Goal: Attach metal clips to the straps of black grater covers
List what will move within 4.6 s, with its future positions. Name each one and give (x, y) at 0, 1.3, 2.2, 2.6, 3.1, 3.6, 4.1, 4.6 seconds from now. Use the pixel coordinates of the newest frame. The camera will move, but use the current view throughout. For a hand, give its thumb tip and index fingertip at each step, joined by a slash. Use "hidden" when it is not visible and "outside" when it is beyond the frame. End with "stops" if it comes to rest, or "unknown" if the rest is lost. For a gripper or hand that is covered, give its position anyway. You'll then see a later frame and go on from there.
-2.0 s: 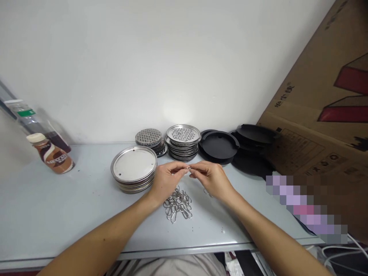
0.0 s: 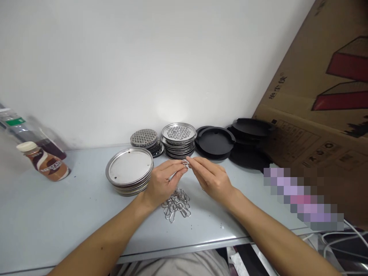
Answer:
silver metal clip: (186, 164) (184, 164) (186, 167) (188, 169) (187, 170) (198, 171) (212, 186) hidden
left hand: (185, 171)/(190, 168) (182, 171)/(187, 172) (185, 173)/(193, 171) (187, 177)/(194, 174) (188, 175)/(193, 174) (202, 181)/(206, 184) (186, 198)/(191, 187) (183, 188)/(182, 192)
right hand: (196, 168)/(185, 157) (193, 168)/(185, 160) (197, 172)/(191, 162) (198, 175)/(191, 165) (190, 166)/(188, 168) (192, 160)/(191, 164) (209, 179)/(211, 184) (190, 184)/(186, 190)

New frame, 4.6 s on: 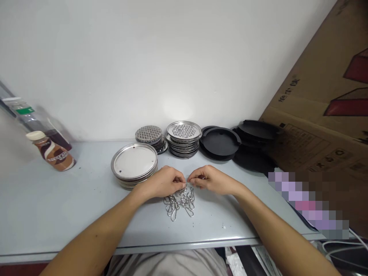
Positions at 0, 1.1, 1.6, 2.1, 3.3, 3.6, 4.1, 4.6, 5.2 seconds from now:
silver metal clip: (187, 183) (191, 177) (193, 172) (198, 171) (191, 166) (190, 166) (190, 165) (193, 163) (192, 162)
left hand: (186, 185)/(185, 190) (191, 167)/(190, 171) (193, 172)/(192, 177) (191, 173)/(193, 173) (193, 171)/(195, 170) (191, 167)/(192, 171) (191, 171)/(193, 172) (192, 168)/(196, 171) (191, 166)/(194, 171)
right hand: (194, 182)/(190, 188) (191, 177)/(196, 183) (196, 159)/(196, 166) (195, 162)/(199, 170) (198, 162)/(193, 160) (197, 167)/(191, 162) (195, 166)/(190, 160) (200, 165)/(192, 156) (202, 167)/(192, 154)

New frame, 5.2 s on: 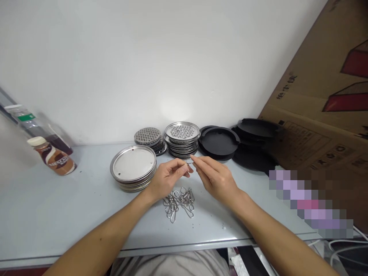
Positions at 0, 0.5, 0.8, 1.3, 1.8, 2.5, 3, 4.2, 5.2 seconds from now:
silver metal clip: (189, 163) (187, 165) (188, 167) (198, 172) (213, 193) stops
silver metal clip: hidden hidden hidden hidden hidden (185, 176) (191, 172) (187, 168) (186, 169)
left hand: (188, 167)/(192, 171) (189, 171)/(191, 177) (188, 173)/(192, 172) (201, 185)/(204, 186) (194, 198)/(199, 186) (189, 170)/(187, 171) (193, 171)/(191, 173) (189, 171)/(191, 165) (190, 169)/(188, 168)
right hand: (200, 168)/(189, 155) (194, 167)/(184, 160) (192, 167)/(189, 168) (197, 162)/(193, 165) (212, 176)/(222, 182) (186, 179)/(181, 171) (193, 162)/(193, 164) (193, 167)/(186, 166) (194, 169)/(191, 170)

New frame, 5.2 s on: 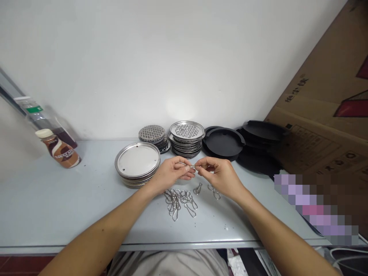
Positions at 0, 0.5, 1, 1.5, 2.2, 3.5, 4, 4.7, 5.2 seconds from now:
silver metal clip: (191, 168) (192, 166) (194, 163) (190, 162) (197, 167) (221, 202) stops
silver metal clip: (198, 189) (198, 189) (198, 189) (198, 189) (198, 189) (191, 165) (192, 165) (197, 165) (197, 162)
left hand: (195, 168)/(192, 167) (195, 168)/(192, 164) (195, 168)/(193, 164) (191, 164)/(190, 162) (194, 164)/(194, 165) (190, 161)/(191, 163) (191, 166)/(194, 160) (196, 169)/(193, 167) (195, 165)/(195, 162)
right hand: (199, 168)/(195, 169) (199, 165)/(194, 163) (198, 164)/(192, 163) (193, 163)/(187, 161) (197, 162)/(193, 165) (196, 168)/(189, 166) (196, 165)/(194, 163) (198, 161)/(198, 160) (202, 160)/(199, 158)

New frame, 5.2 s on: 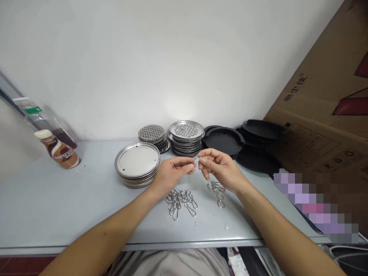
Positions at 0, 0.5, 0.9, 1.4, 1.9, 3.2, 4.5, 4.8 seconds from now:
silver metal clip: (196, 161) (193, 163) (194, 165) (194, 165) (193, 165) (191, 169) hidden hidden
left hand: (194, 165)/(195, 161) (195, 166)/(193, 167) (195, 169)/(197, 170) (193, 168)/(195, 170) (193, 169)/(195, 174) (197, 175)/(199, 175) (177, 196)/(186, 198) (177, 191)/(183, 195)
right hand: (202, 159)/(199, 157) (197, 165)/(195, 160) (198, 166)/(194, 164) (197, 167)/(191, 159) (198, 167)/(189, 161) (195, 167)/(192, 166) (200, 180)/(196, 181) (192, 205)/(188, 197)

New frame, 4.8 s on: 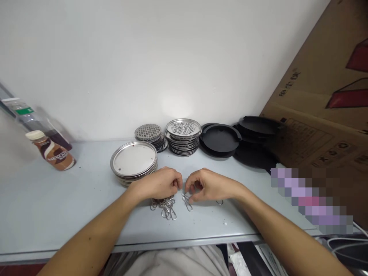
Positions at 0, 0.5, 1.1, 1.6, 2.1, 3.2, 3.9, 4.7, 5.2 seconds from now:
silver metal clip: (187, 202) (203, 181) hidden hidden hidden hidden hidden hidden hidden
silver metal clip: hidden hidden (184, 181) (183, 174) (191, 166) (185, 163) (187, 164) (187, 160) (190, 162)
left hand: (174, 190)/(180, 193) (176, 198)/(177, 198) (183, 182)/(187, 183) (186, 165)/(186, 167) (190, 170)/(189, 168) (186, 165)/(183, 163) (193, 170)/(186, 160) (191, 165)/(190, 166) (191, 170)/(195, 172)
right hand: (190, 203)/(186, 195) (201, 182)/(199, 184) (186, 170)/(185, 178) (186, 173)/(182, 177) (193, 158)/(190, 163) (191, 162)/(185, 158) (192, 163)/(189, 159) (194, 161)/(189, 157) (196, 163)/(189, 159)

